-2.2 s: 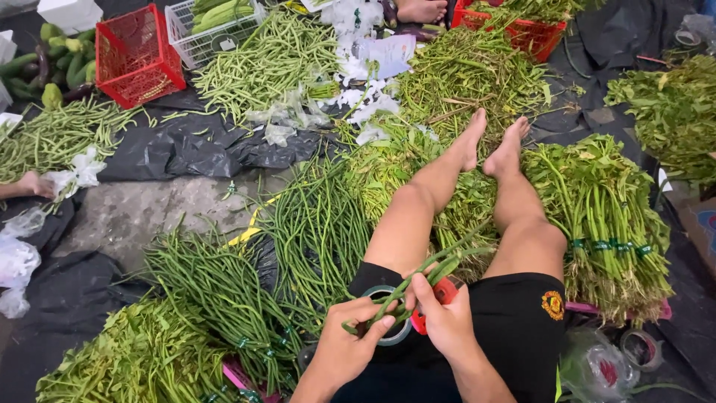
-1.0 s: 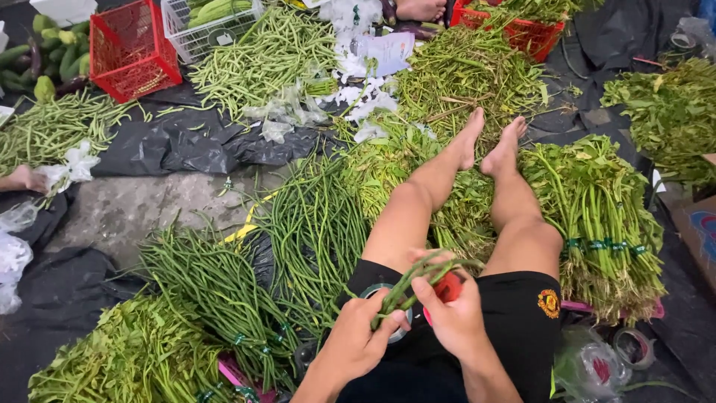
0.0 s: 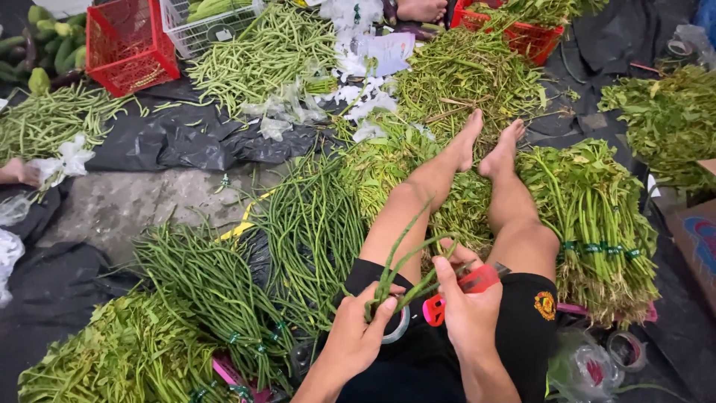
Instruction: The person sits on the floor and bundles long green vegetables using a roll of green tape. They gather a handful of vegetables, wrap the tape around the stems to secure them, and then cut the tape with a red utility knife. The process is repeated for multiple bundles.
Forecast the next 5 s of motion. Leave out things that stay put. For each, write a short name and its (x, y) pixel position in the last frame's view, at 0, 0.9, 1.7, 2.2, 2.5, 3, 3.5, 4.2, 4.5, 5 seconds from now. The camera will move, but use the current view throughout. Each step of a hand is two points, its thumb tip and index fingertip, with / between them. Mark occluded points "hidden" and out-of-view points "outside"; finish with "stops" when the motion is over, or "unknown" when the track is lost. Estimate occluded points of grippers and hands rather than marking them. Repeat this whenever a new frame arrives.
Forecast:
bunch of long green beans: (397, 289) (409, 293) (407, 295) (410, 296) (414, 298) (404, 293) (410, 297) (423, 293) (420, 292) (415, 287)
red utility knife: (461, 291) (478, 288) (472, 287) (481, 292) (443, 306) (421, 303) (422, 308) (432, 307) (429, 306) (427, 300)
left hand: (391, 302)/(401, 297) (391, 315)/(397, 315) (392, 318)/(396, 328) (390, 315)/(398, 324) (395, 321)/(399, 325) (382, 309)/(388, 263) (411, 324)/(386, 262) (410, 317)/(422, 278) (390, 295)/(407, 286) (403, 296)/(416, 278)
right hand: (440, 264)/(444, 246) (462, 260)/(466, 257) (450, 270)/(465, 267) (465, 269)/(489, 265) (418, 287)/(415, 265) (392, 300)/(386, 295) (392, 306)/(381, 292) (408, 292)/(399, 286) (405, 293)/(397, 281) (401, 291)/(388, 278)

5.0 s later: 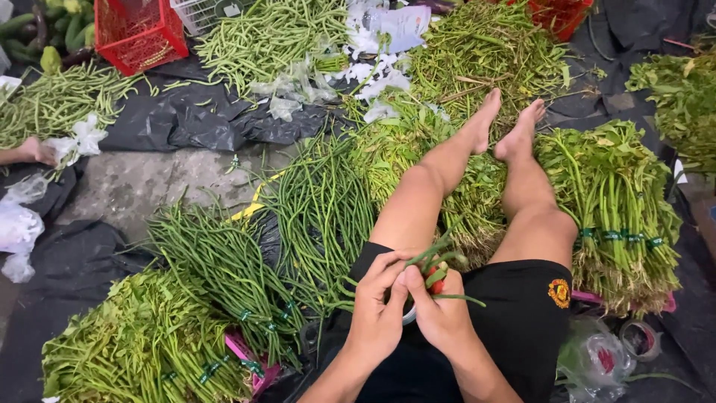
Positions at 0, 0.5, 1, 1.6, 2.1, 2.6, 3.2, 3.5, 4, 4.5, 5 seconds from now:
bunch of long green beans: (423, 269) (425, 281) (414, 278) (299, 248) (334, 274) (332, 283) (319, 289) (304, 273) (354, 286) stops
roll of green printed tape: (407, 312) (407, 312) (407, 312) (396, 290) (393, 268) (402, 289) (387, 300) (380, 293) (390, 303) (376, 316) (377, 304)
red utility knife: (435, 282) (447, 294) (449, 292) (442, 279) (434, 272) (465, 301) (456, 324) (455, 329) (449, 331) (436, 334) (438, 329)
left hand: (411, 277)/(425, 260) (414, 318)/(415, 243) (397, 299)/(402, 295) (318, 258)/(320, 278) (368, 294)/(370, 286) (370, 309)/(364, 290) (355, 303)/(357, 283) (345, 291)/(348, 271) (381, 306)/(372, 263) (362, 293)/(362, 270) (363, 294)/(362, 268)
right hand: (409, 272)/(396, 259) (419, 275)/(415, 277) (419, 292)/(419, 270) (410, 271)/(421, 272) (410, 272)/(407, 253) (437, 279)/(446, 261) (408, 311)/(428, 291) (410, 313)/(428, 294) (407, 309)/(415, 295) (389, 329)/(400, 304) (394, 308)/(398, 292)

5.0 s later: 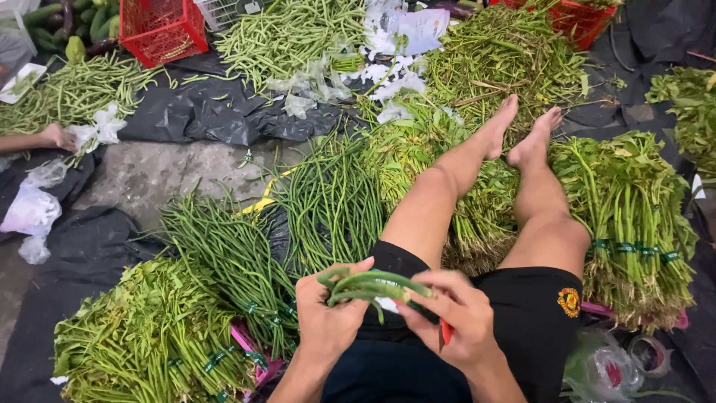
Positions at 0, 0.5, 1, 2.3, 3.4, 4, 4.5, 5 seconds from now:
bunch of long green beans: (364, 285) (390, 300) (364, 278) (359, 273) (345, 267) (365, 275) (371, 306) (351, 278)
roll of green printed tape: (392, 300) (411, 275) (404, 300) (393, 305) (401, 290) (399, 302) (394, 299) (396, 296)
red utility knife: (446, 329) (458, 300) (440, 310) (435, 326) (463, 324) (456, 333) (447, 337) (454, 338)
left hand: (372, 290)/(372, 264) (405, 308)/(391, 296) (397, 308)/(394, 275) (384, 296)/(366, 297) (380, 283)/(369, 272) (379, 285)/(375, 261) (373, 300)/(375, 265) (377, 290)/(376, 262)
right hand: (402, 306)/(408, 290) (422, 304)/(427, 263) (414, 302)/(399, 283) (407, 319)/(408, 291) (423, 305)/(439, 290) (412, 316)/(425, 299) (407, 321)/(416, 301) (410, 320)/(418, 304)

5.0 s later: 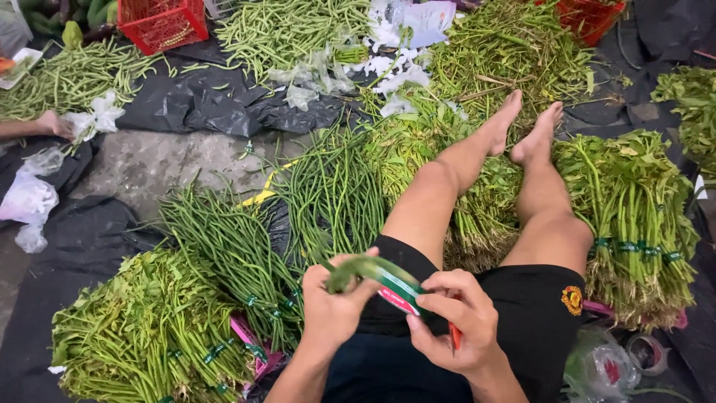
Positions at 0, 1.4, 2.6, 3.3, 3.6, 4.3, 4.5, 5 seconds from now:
bunch of long green beans: (352, 272) (375, 295) (374, 270) (379, 269) (379, 285) stops
roll of green printed tape: (397, 291) (394, 291) (412, 274) (401, 300) (400, 291) (410, 288) stops
red utility knife: (455, 334) (447, 333) (445, 291) (435, 317) (447, 327) (460, 338) (462, 341) (454, 341)
left hand: (378, 285)/(377, 257) (375, 285)/(369, 258) (401, 308)/(387, 293) (379, 278)/(380, 253) (380, 279)/(379, 254) (386, 280)/(389, 254) stops
right hand: (412, 316)/(420, 299) (409, 314)/(413, 292) (409, 290)/(415, 258) (412, 306)/(411, 279) (412, 309)/(424, 289) (419, 308)/(438, 305) (422, 311)/(444, 311) (419, 315)/(436, 307)

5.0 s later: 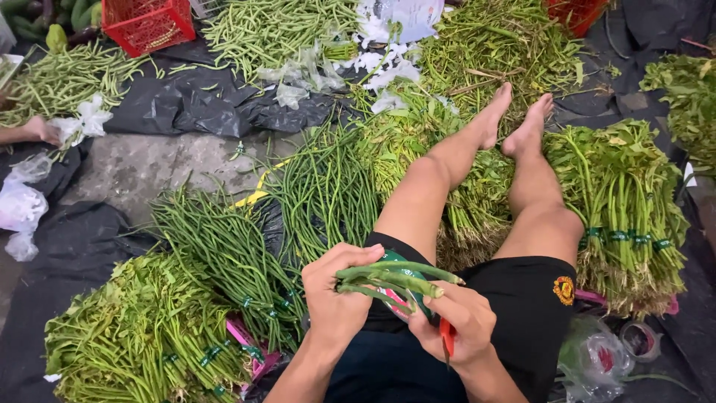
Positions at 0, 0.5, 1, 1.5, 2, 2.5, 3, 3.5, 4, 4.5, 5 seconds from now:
bunch of long green beans: (376, 278) (378, 274) (378, 275) (377, 275) (376, 275) (376, 277) (355, 268) (352, 331) (368, 274) (379, 291) (375, 285)
roll of green printed tape: (401, 284) (403, 286) (403, 287) (404, 287) (405, 287) (407, 287) (397, 280) (432, 260) (414, 284) (402, 301) (404, 304)
red utility knife: (447, 334) (446, 330) (445, 328) (448, 328) (450, 326) (452, 329) (452, 302) (454, 292) (448, 321) (457, 347) (455, 345)
left hand: (378, 273)/(381, 251) (381, 269)/(383, 251) (382, 270)/(383, 254) (384, 272)/(384, 255) (382, 272)/(383, 254) (381, 277)/(383, 255) (387, 275)/(378, 259) (409, 313)/(379, 309) (385, 276)/(388, 265) (389, 285)/(392, 256) (380, 288)/(392, 259)
right hand: (413, 309)/(429, 300) (413, 302)/(430, 302) (413, 302)/(430, 299) (414, 303)/(436, 298) (415, 301)/(439, 294) (416, 302)/(445, 303) (418, 278)/(430, 263) (417, 286)/(424, 268) (408, 316)/(418, 289) (421, 321)/(439, 309) (418, 314)/(437, 313)

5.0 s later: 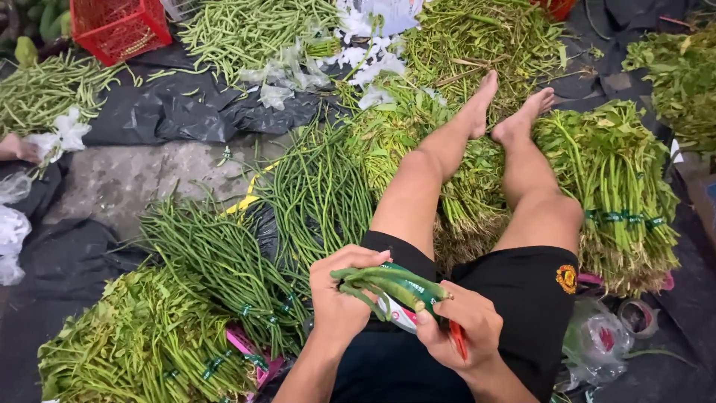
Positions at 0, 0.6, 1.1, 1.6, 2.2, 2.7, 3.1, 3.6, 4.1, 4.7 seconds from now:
bunch of long green beans: (375, 284) (369, 263) (341, 255) (322, 281) (329, 286) (340, 285) (342, 278) (327, 270) stops
roll of green printed tape: (405, 300) (397, 292) (377, 280) (366, 303) (368, 311) (373, 308) (372, 302) (366, 299) (367, 302) (372, 303)
red utility knife: (458, 336) (445, 304) (426, 286) (415, 326) (416, 345) (427, 338) (425, 325) (411, 317) (413, 324) (418, 327)
left hand: (380, 286)/(389, 257) (373, 269)/(373, 249) (358, 264)/(343, 235) (347, 287)/(340, 280) (357, 292)/(351, 279) (351, 298)/(348, 281) (358, 292)/(352, 280) (352, 286)/(347, 270) (356, 288)/(350, 270) (356, 290)/(352, 271)
right hand: (419, 308)/(438, 306) (411, 288)/(426, 283) (395, 278)/(410, 262) (377, 313)/(389, 300) (380, 329)/(385, 315) (382, 334)/(397, 332) (388, 320)/(395, 309) (378, 314)/(387, 306) (380, 317)/(390, 299) (386, 320)/(402, 295)

